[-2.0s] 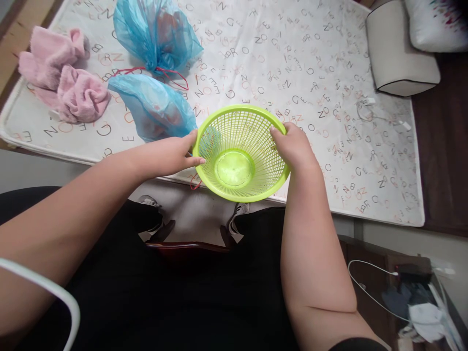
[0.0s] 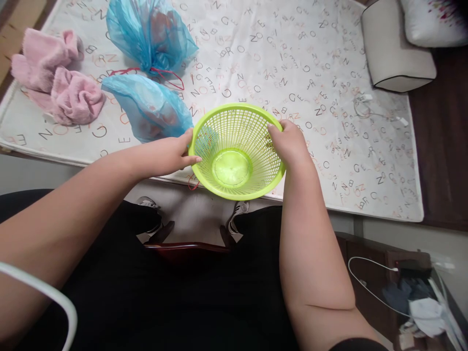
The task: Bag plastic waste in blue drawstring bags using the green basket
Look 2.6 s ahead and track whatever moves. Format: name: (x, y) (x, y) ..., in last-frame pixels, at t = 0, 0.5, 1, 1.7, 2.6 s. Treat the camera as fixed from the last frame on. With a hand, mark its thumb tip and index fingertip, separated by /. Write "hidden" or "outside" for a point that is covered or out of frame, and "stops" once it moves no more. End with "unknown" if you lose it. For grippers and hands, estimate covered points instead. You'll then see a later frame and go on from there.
left hand: (203, 160)/(201, 138) (202, 163)/(201, 137) (202, 162)/(203, 134) (169, 121)/(170, 107) (187, 157)/(188, 144)
right hand: (269, 124)/(268, 129) (269, 125)/(270, 134) (271, 125)/(270, 131) (274, 127)/(277, 123) (279, 114)/(288, 102)

